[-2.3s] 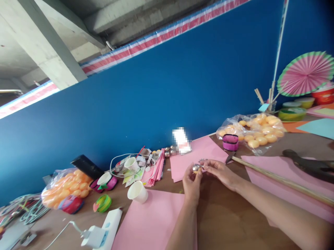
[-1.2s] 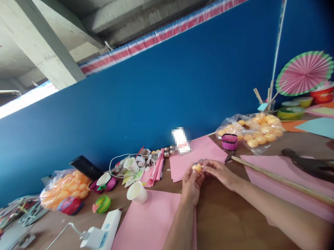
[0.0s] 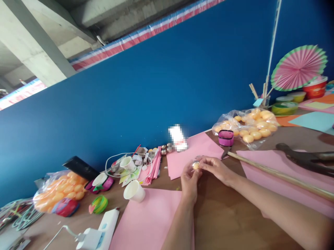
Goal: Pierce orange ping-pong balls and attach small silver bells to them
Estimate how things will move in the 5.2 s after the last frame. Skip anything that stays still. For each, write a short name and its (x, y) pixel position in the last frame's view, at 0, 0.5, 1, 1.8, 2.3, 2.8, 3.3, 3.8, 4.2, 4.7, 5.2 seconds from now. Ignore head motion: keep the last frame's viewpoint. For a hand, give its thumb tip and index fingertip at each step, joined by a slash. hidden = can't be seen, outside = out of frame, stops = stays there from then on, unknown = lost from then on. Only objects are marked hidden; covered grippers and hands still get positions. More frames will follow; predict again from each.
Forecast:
right hand: (200, 164)/(201, 168) (200, 164)/(201, 169) (200, 165)/(201, 169) (200, 165)/(201, 170) (200, 165)/(200, 170) (200, 166)/(201, 168) (199, 166)/(201, 168) (200, 163)/(198, 163) (200, 163)/(196, 162) stops

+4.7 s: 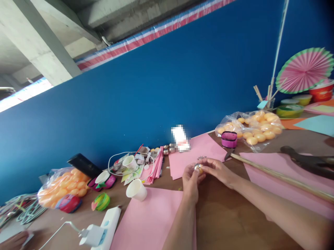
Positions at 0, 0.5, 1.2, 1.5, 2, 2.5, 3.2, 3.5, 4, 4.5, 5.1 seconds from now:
left hand: (198, 168)/(197, 165) (196, 167)/(197, 165) (193, 166)/(195, 164) (195, 167)/(194, 165) (195, 167)/(196, 167) (196, 166)/(196, 167) (195, 166)/(197, 164) (188, 165)/(190, 163) stops
right hand: (203, 167)/(198, 163) (202, 168)/(198, 163) (201, 169)/(197, 162) (201, 169)/(196, 162) (202, 167)/(196, 162) (200, 171)/(195, 163) (202, 167)/(198, 162) (207, 162)/(203, 159) (209, 164)/(204, 163) (208, 164)/(206, 166) (207, 166)/(205, 166)

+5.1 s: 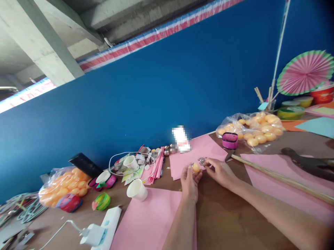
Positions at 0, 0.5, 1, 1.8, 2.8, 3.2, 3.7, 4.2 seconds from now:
left hand: (190, 165)/(192, 163) (199, 168)/(192, 161) (199, 169)/(194, 161) (198, 168)/(194, 162) (200, 169)/(195, 162) stops

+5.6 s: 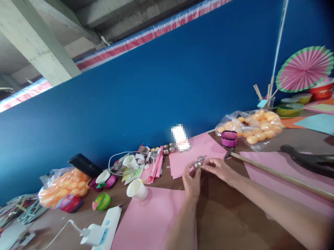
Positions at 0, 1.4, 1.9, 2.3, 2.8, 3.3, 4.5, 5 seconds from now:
left hand: (201, 169)/(196, 161) (199, 167)/(198, 161) (199, 168)/(197, 161) (198, 166)/(198, 161) (196, 166)/(198, 161) (198, 167)/(199, 162) (191, 164)/(194, 163) (192, 165)/(194, 163)
right hand: (202, 165)/(204, 168) (203, 164)/(199, 162) (203, 165)/(199, 162) (203, 164)/(198, 162) (203, 164)/(199, 163) (202, 166)/(199, 164) (208, 164)/(202, 163) (209, 163)/(207, 166)

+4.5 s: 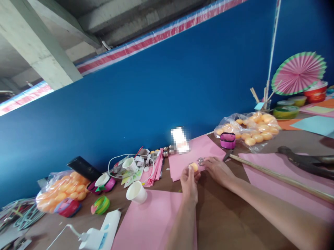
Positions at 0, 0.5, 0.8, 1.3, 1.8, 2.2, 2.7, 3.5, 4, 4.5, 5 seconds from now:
left hand: (191, 167)/(193, 165) (192, 167)/(194, 165) (196, 168)/(194, 163) (199, 170)/(193, 162) (197, 169)/(193, 162) (199, 170)/(193, 162) (200, 170)/(193, 161) stops
right hand: (207, 166)/(202, 165) (209, 165)/(207, 168) (207, 165)/(206, 166) (205, 164)/(204, 165) (204, 166)/(201, 167) (202, 167)/(202, 170) (202, 167)/(201, 171) (202, 167)/(202, 172) (202, 168)/(203, 170) stops

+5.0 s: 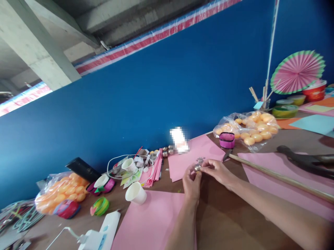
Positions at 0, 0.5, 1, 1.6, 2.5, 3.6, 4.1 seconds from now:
left hand: (201, 172)/(196, 163) (195, 169)/(194, 165) (196, 169)/(196, 164) (194, 168)/(198, 166) (200, 170)/(198, 162) (196, 168)/(197, 164) (195, 168)/(197, 163)
right hand: (201, 167)/(203, 168) (201, 167)/(198, 165) (202, 165)/(198, 164) (201, 167)/(198, 167) (202, 168)/(198, 163) stops

